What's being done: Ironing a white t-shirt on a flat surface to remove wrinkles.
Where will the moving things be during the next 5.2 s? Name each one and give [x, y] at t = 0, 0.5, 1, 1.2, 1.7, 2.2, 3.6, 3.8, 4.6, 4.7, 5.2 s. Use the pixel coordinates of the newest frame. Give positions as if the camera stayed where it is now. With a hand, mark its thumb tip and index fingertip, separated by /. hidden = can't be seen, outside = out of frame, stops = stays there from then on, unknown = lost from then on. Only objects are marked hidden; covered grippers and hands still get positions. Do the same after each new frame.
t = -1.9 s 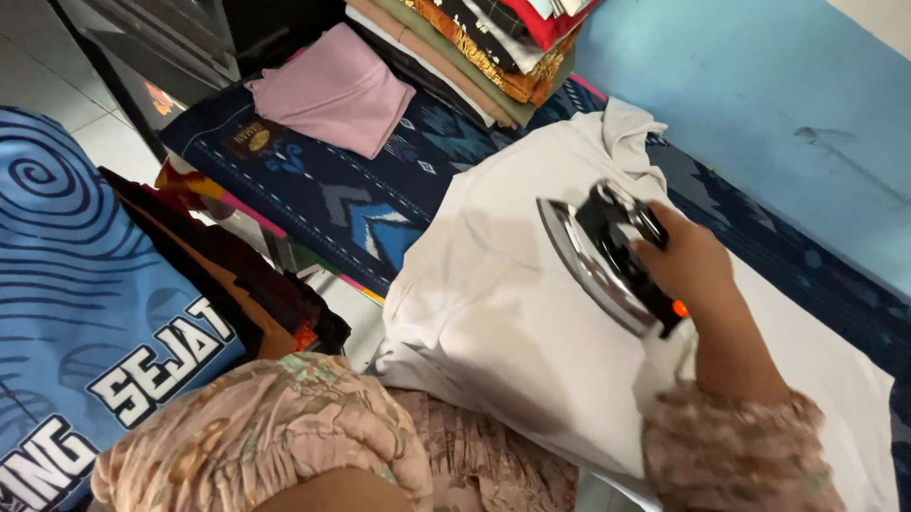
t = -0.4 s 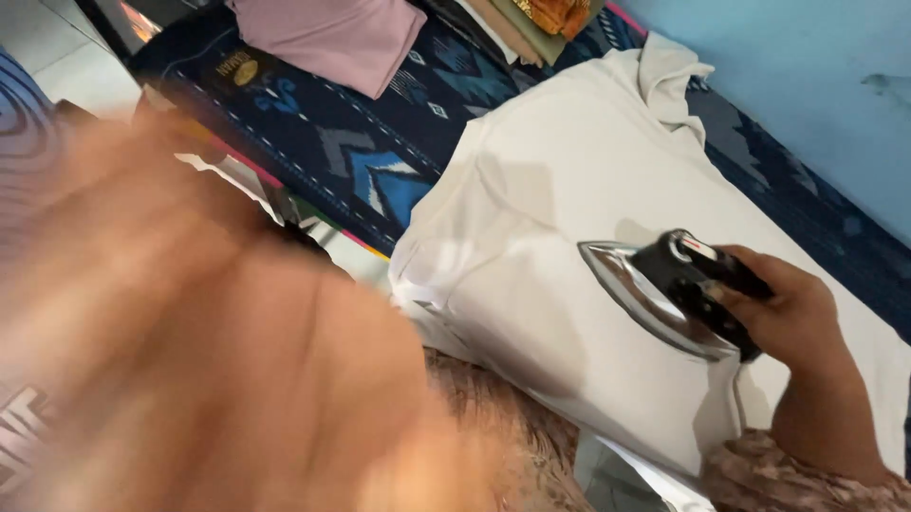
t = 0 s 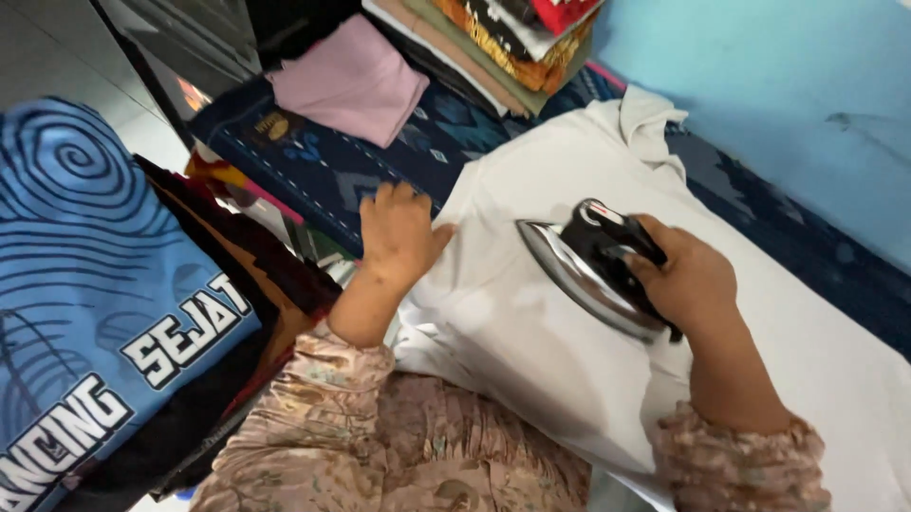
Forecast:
black and chrome clothes iron: [598, 270] [788, 339] [610, 273] [548, 244] [751, 321] [744, 349] [727, 365] [727, 365] [871, 403] [892, 412] [749, 259]
left hand: [452, 231]/[424, 212] [437, 223]/[428, 221] [417, 204]/[410, 184] [408, 201]/[409, 184] [435, 182]/[423, 168] [557, 152]/[543, 150] [540, 145]/[546, 134] [545, 145]/[547, 132] stops
right hand: [635, 259]/[638, 218] [819, 323]/[855, 299] [645, 263]/[650, 233] [584, 232]/[585, 204] [805, 319]/[814, 288] [798, 353]/[814, 319] outside outside outside outside [794, 248]/[819, 245]

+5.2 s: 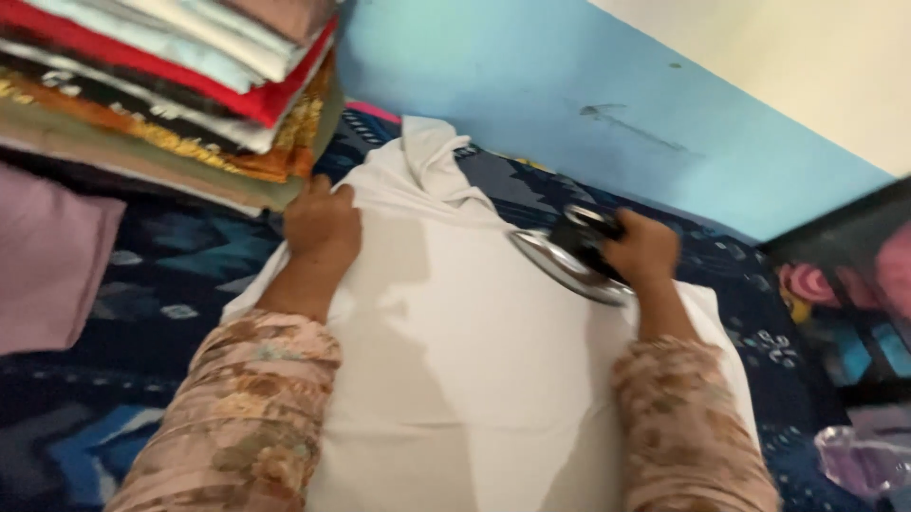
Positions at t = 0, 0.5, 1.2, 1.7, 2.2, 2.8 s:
black and chrome clothes iron: [576, 256] [613, 281] [636, 348] [523, 404] [747, 410] [548, 274]
left hand: [354, 212]/[344, 200] [343, 209]/[339, 196] [342, 207]/[338, 194] [382, 186]/[391, 162] [231, 356]/[216, 345] [242, 398]/[223, 372]
right hand: [606, 240]/[623, 231] [662, 276]/[661, 264] [691, 349]/[684, 329] [598, 426]/[592, 396] [808, 419]/[817, 408] [600, 276]/[590, 249]

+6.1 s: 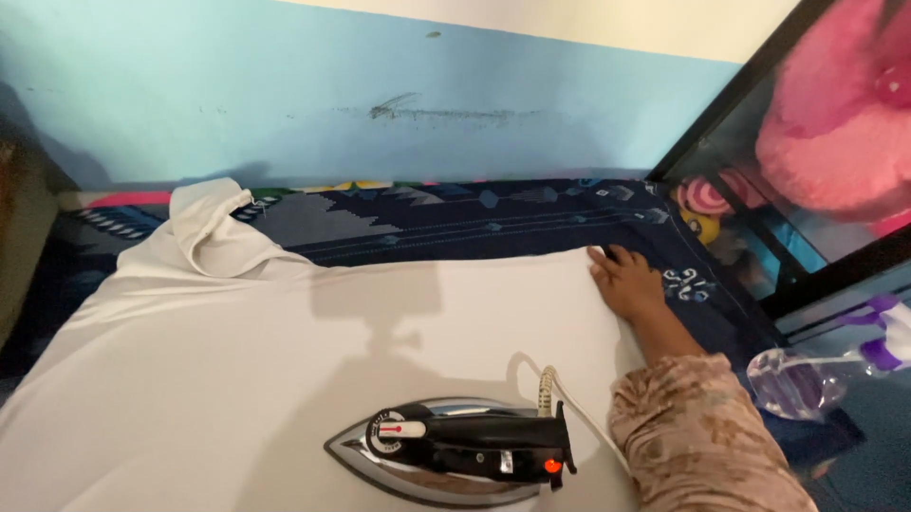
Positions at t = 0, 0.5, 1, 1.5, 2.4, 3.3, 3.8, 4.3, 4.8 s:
black and chrome clothes iron: [453, 448] [453, 448] [453, 448] [435, 478] [608, 305] [620, 344] [598, 352] [573, 311] [567, 483]
white t-shirt: [349, 405] [343, 414] [344, 424] [344, 424] [344, 424] [344, 424] [344, 424] [327, 432] [379, 411]
right hand: [594, 265]/[592, 253] [605, 253]/[610, 255] [597, 221]/[619, 201] [482, 435]/[475, 403] [648, 292]/[648, 286] [663, 336]/[668, 325] [646, 339]/[644, 315] [613, 296]/[619, 279] [605, 459]/[599, 424]

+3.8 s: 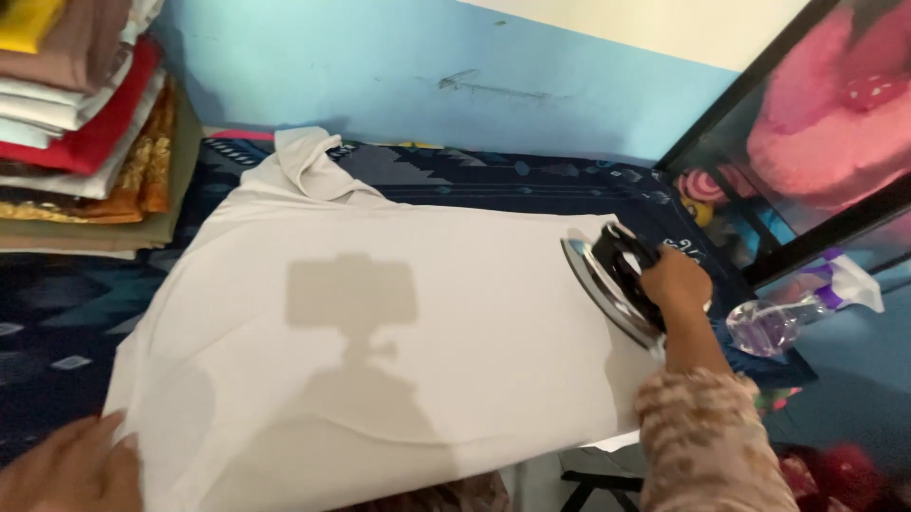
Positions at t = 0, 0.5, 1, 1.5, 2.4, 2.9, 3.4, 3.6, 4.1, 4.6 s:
black and chrome clothes iron: [615, 282] [592, 259] [585, 378] [517, 412] [490, 413] [396, 419] [615, 344] [641, 328] [428, 274] [306, 251]
white t-shirt: [399, 341] [390, 331] [426, 328] [416, 338] [404, 345] [393, 355] stops
left hand: [119, 434]/[120, 413] [75, 475]/[79, 459] outside outside outside [177, 502]/[122, 482] [419, 423]/[399, 363] [422, 428]/[402, 365] [432, 474]/[415, 379] [419, 483]/[410, 380]
right hand: [654, 275]/[653, 259] [626, 249]/[632, 237] [615, 364]/[611, 340] [552, 381]/[544, 345] [531, 391]/[519, 355] [432, 386]/[417, 349] [638, 320]/[647, 300] [661, 301]/[678, 287] [449, 248]/[447, 220] [317, 222]/[317, 188]

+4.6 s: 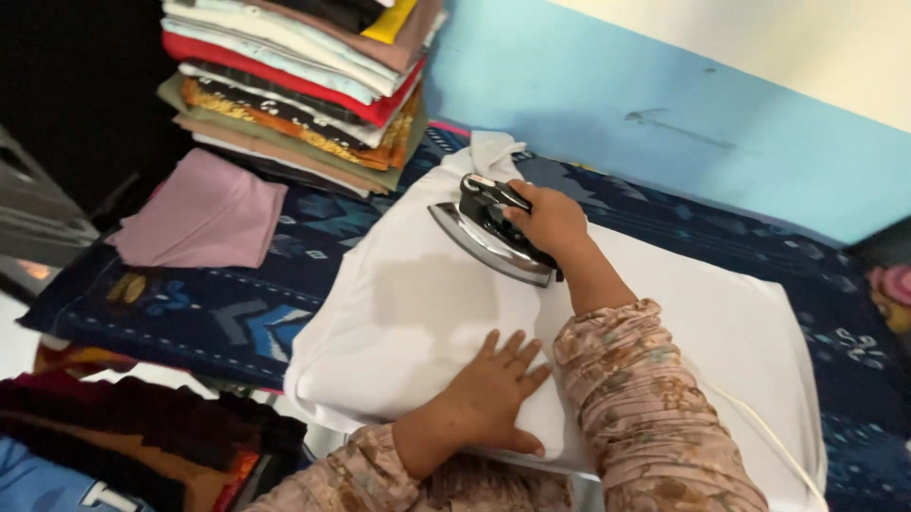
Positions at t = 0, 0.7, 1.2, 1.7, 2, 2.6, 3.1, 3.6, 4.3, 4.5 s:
black and chrome clothes iron: [495, 230] [792, 344] [672, 302] [480, 206] [466, 204] [490, 213] [466, 227] [457, 208] [737, 328] [736, 338]
white t-shirt: [541, 334] [541, 334] [538, 327] [507, 324] [501, 320] [508, 322] [502, 323] [500, 331] [528, 320] [530, 327]
left hand: [540, 454]/[549, 365] [515, 387]/[514, 336] [389, 225]/[376, 226] [374, 212]/[371, 215] [374, 216]/[367, 216] [397, 214]/[386, 226] [387, 218]/[375, 216] [387, 223]/[377, 228] stops
right hand: [509, 209]/[514, 183] [813, 322]/[832, 304] [689, 274]/[695, 265] [483, 174]/[503, 159] [462, 174]/[489, 157] [488, 180]/[512, 163] [471, 199]/[484, 178] [458, 176]/[484, 162] [751, 301]/[790, 302] [757, 308]/[785, 302]

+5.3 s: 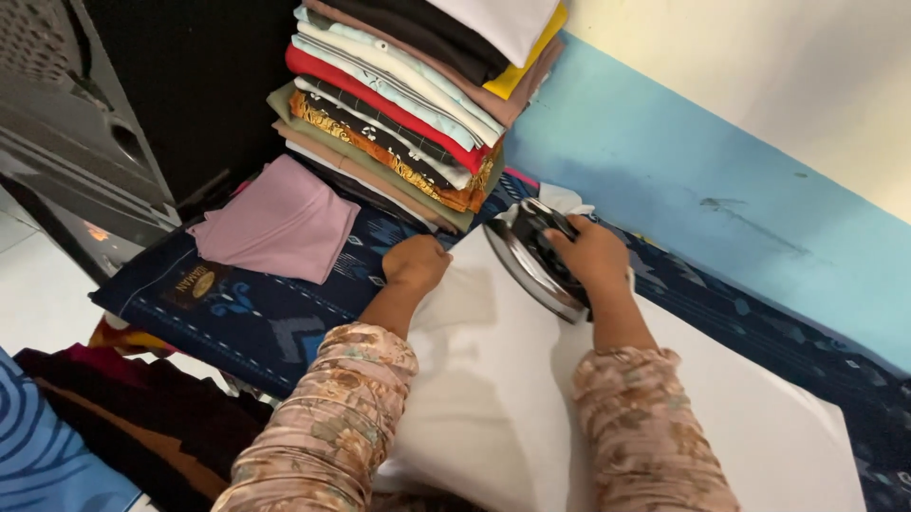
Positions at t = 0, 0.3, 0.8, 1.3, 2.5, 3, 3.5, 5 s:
black and chrome clothes iron: [538, 260] [530, 263] [738, 415] [799, 479] outside outside [526, 421] [686, 347]
white t-shirt: [569, 391] [568, 398] [586, 408] [592, 411] [621, 412] stops
left hand: [446, 253]/[439, 263] [445, 255]/[440, 261] [445, 257]/[440, 260] [436, 259]/[431, 259] [388, 263]/[397, 238] [407, 284]/[422, 269] [420, 280]/[432, 264] [411, 279]/[421, 264]
right hand: [548, 230]/[568, 218] [538, 238]/[555, 223] [764, 388]/[787, 384] [835, 461]/[846, 456] outside [812, 507]/[819, 489] [547, 417]/[547, 380] [704, 329]/[717, 316]

